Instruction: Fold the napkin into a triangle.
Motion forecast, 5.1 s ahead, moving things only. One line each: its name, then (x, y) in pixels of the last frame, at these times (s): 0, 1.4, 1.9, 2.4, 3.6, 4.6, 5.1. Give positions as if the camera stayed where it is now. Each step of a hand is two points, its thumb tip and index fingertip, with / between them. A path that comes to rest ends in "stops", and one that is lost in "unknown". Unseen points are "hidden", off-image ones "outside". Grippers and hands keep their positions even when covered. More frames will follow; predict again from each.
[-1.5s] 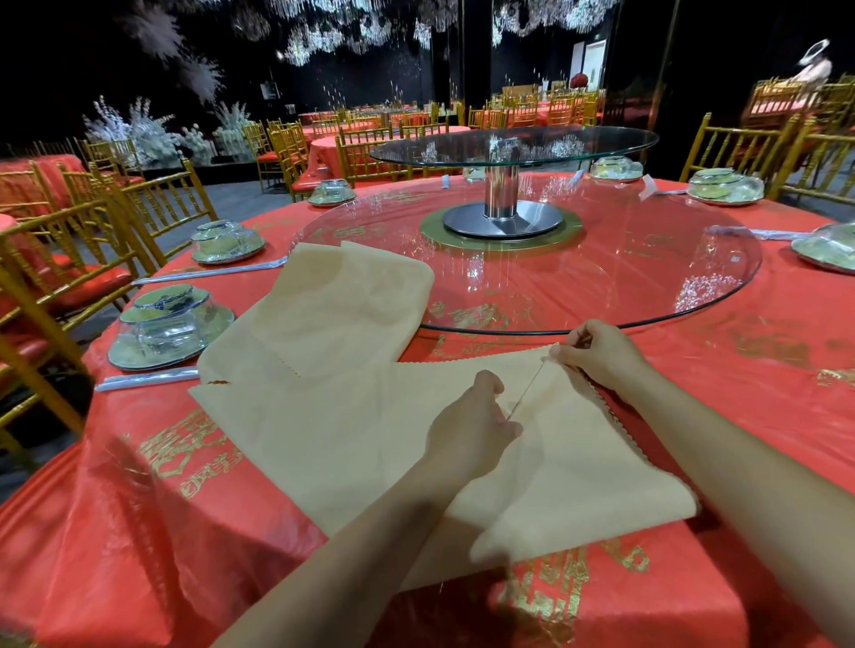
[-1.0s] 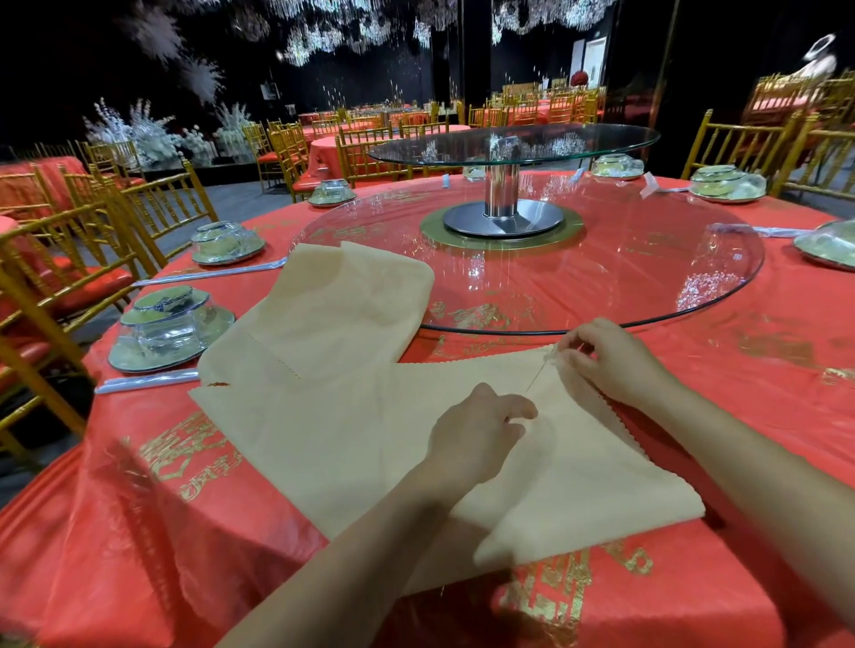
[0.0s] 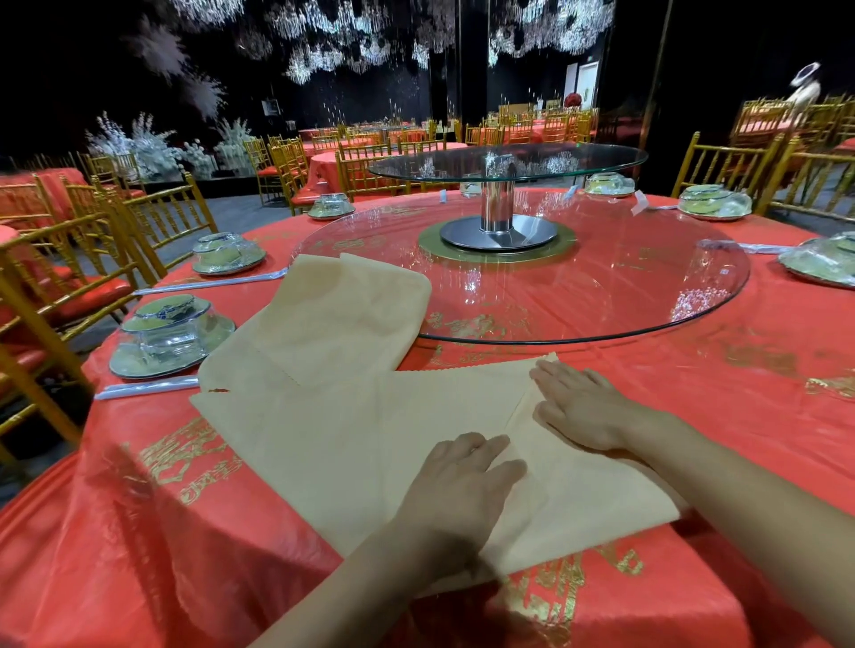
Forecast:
left hand: (503, 506)/(518, 506) (535, 509)/(509, 446) unknown
right hand: (536, 402)/(529, 365) (507, 464)/(496, 406) (516, 474)/(499, 403) (510, 475)/(498, 404) (503, 433)/(512, 391) (563, 376)/(574, 382) (567, 384)/(565, 393)

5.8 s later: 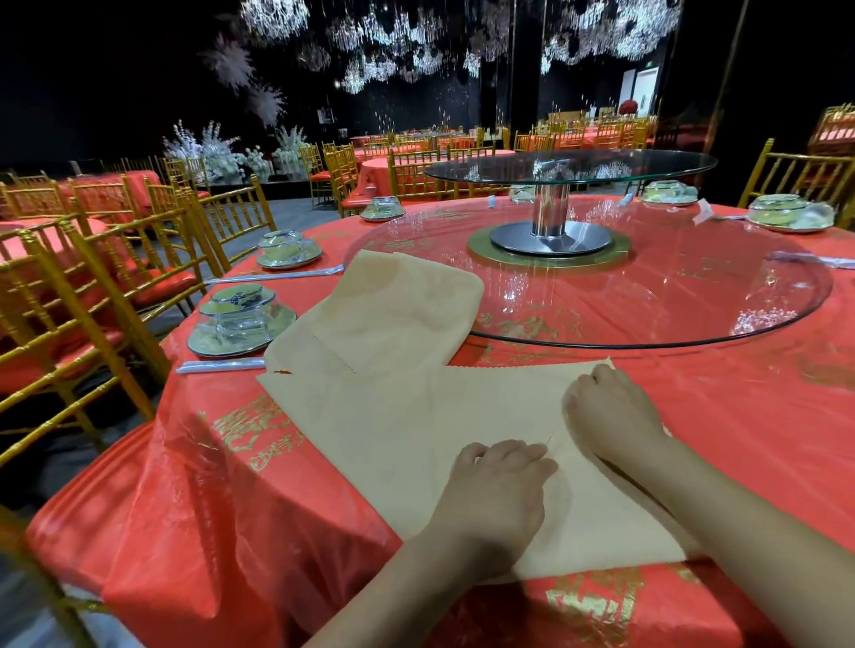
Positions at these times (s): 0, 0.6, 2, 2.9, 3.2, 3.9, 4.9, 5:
pale yellow cloth napkin: (488, 448) (492, 453) (548, 470) (550, 475) (549, 472) (552, 470) (549, 463) (548, 461)
left hand: (533, 516)/(551, 517) (289, 395)/(275, 409) (536, 393)/(543, 383) (567, 377)/(581, 374) (565, 378)/(586, 358) (574, 380)/(591, 359) (511, 425)/(526, 418) (489, 462)/(501, 450)
right hand: (584, 396)/(580, 387) (580, 398)/(582, 383) (584, 399)/(583, 377) (598, 392)/(587, 385) (602, 390)/(588, 380) (598, 401)/(586, 404) (601, 371)/(595, 365) (602, 372)/(594, 364)

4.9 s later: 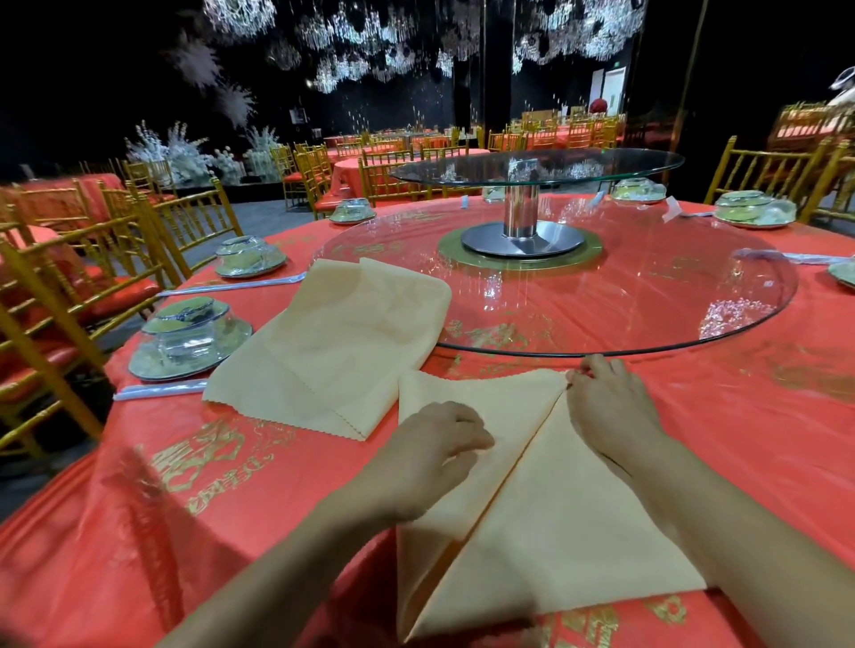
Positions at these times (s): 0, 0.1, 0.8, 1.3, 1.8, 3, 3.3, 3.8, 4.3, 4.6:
left hand: (477, 448)/(494, 438) (452, 493)/(467, 474) (457, 561)/(475, 480) (421, 442)/(408, 439) (536, 485)/(523, 411) (550, 518)/(548, 456) (550, 527)/(548, 457) (533, 526)/(537, 459) outside/(467, 539) (466, 443)/(452, 397)
right hand: (572, 381)/(567, 373) (574, 382)/(566, 372) (576, 381)/(565, 369) (581, 386)/(567, 363) (577, 383)/(566, 369) (533, 392)/(534, 358) (517, 428)/(513, 382) (499, 437)/(491, 405) (506, 467)/(495, 403) (491, 453)/(496, 401)

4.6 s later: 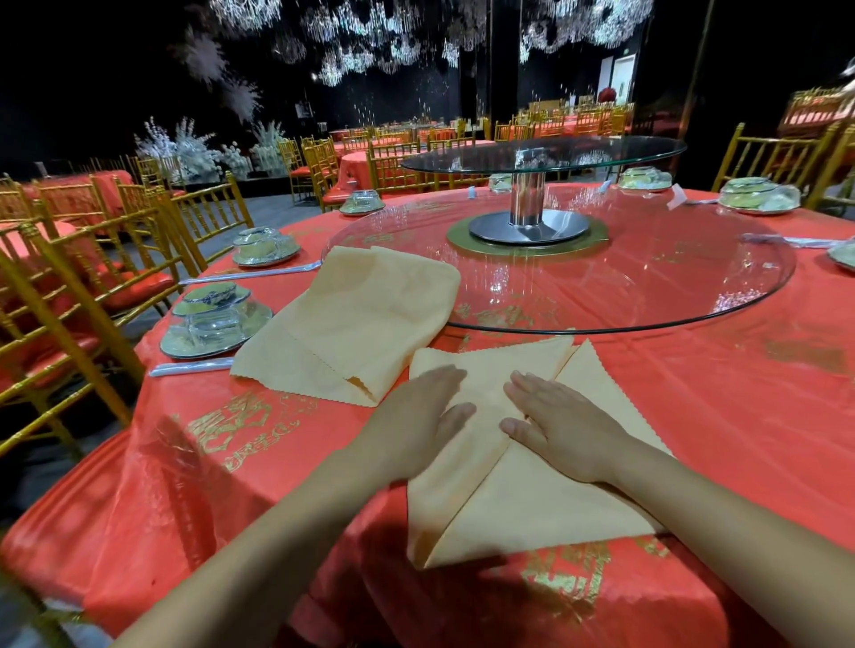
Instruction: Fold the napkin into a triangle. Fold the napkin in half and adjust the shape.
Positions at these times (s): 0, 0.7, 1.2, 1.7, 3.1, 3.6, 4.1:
pale yellow cloth napkin: (521, 444) (532, 453) (540, 452) (541, 454) (517, 341) (489, 392) (471, 424)
left hand: (475, 406)/(462, 368) (525, 391)/(530, 378) (536, 366)/(553, 374) (544, 357)/(567, 344) (496, 125)/(497, 122) unknown
right hand: (498, 417)/(503, 373) (530, 374)/(517, 357) (582, 362)/(606, 363) (574, 351)/(599, 357) (566, 158)/(548, 116) unknown

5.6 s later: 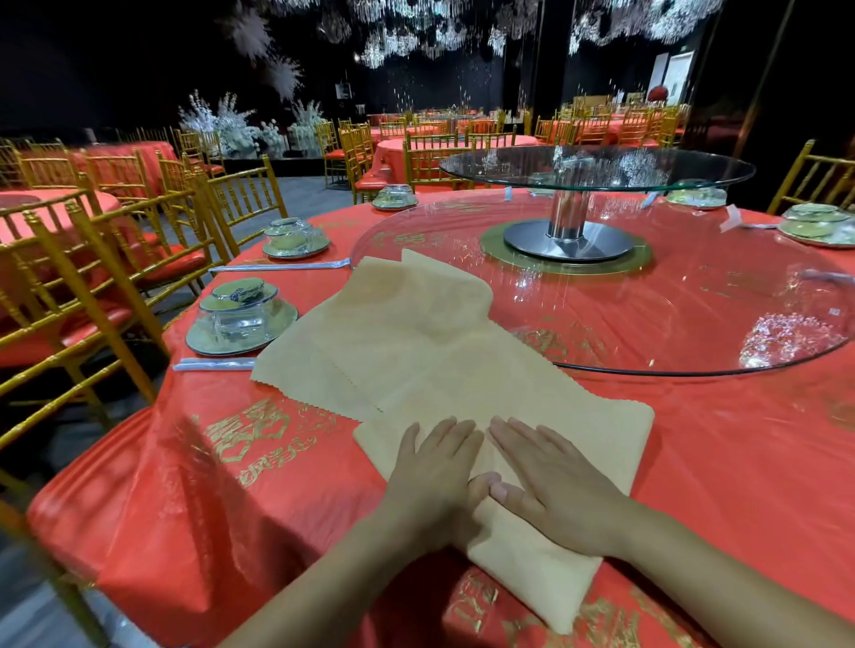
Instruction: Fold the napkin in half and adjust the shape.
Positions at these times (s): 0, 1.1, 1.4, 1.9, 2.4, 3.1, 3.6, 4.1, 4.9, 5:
pale yellow cloth napkin: (508, 454) (502, 443) (501, 441) (505, 445) (499, 450) (507, 455) (506, 448) (496, 445) (499, 422) (500, 423)
left hand: (490, 480)/(475, 453) (551, 510)/(515, 434) (551, 510)/(513, 434) (529, 508)/(511, 437) (373, 414)/(368, 396) (440, 508)/(441, 476) (416, 480)/(430, 477) (405, 497)/(419, 480) (414, 400)/(400, 403) (416, 401)/(401, 403)
right hand: (499, 490)/(484, 416) (594, 443)/(556, 384) (601, 432)/(561, 375) (516, 486)/(493, 410) (519, 496)/(487, 422) (610, 492)/(584, 472) (608, 481)/(587, 480) (618, 483)/(605, 472) (576, 399)/(592, 414) (575, 398)/(593, 414)

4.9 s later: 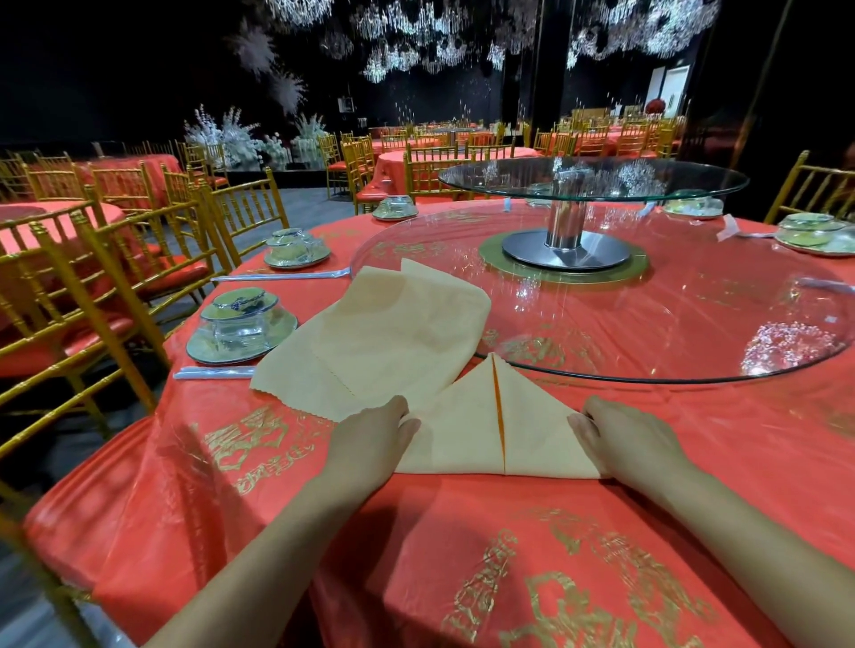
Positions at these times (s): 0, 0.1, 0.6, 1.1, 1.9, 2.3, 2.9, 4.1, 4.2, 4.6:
left hand: (412, 408)/(398, 411) (414, 409)/(399, 411) (502, 427)/(494, 389) (512, 451)/(495, 399) (409, 497)/(394, 413) (477, 455)/(454, 424) (528, 451)/(515, 421) (534, 462)/(516, 420) (535, 462)/(520, 415) (543, 455)/(554, 416)
right hand: (573, 406)/(590, 422) (573, 406)/(591, 421) (572, 407)/(587, 419) (494, 409)/(483, 380) (474, 415)/(468, 374) (473, 414)/(470, 377) (540, 430)/(514, 391) (613, 429)/(641, 432) (604, 421)/(626, 421) (597, 424)/(600, 425)

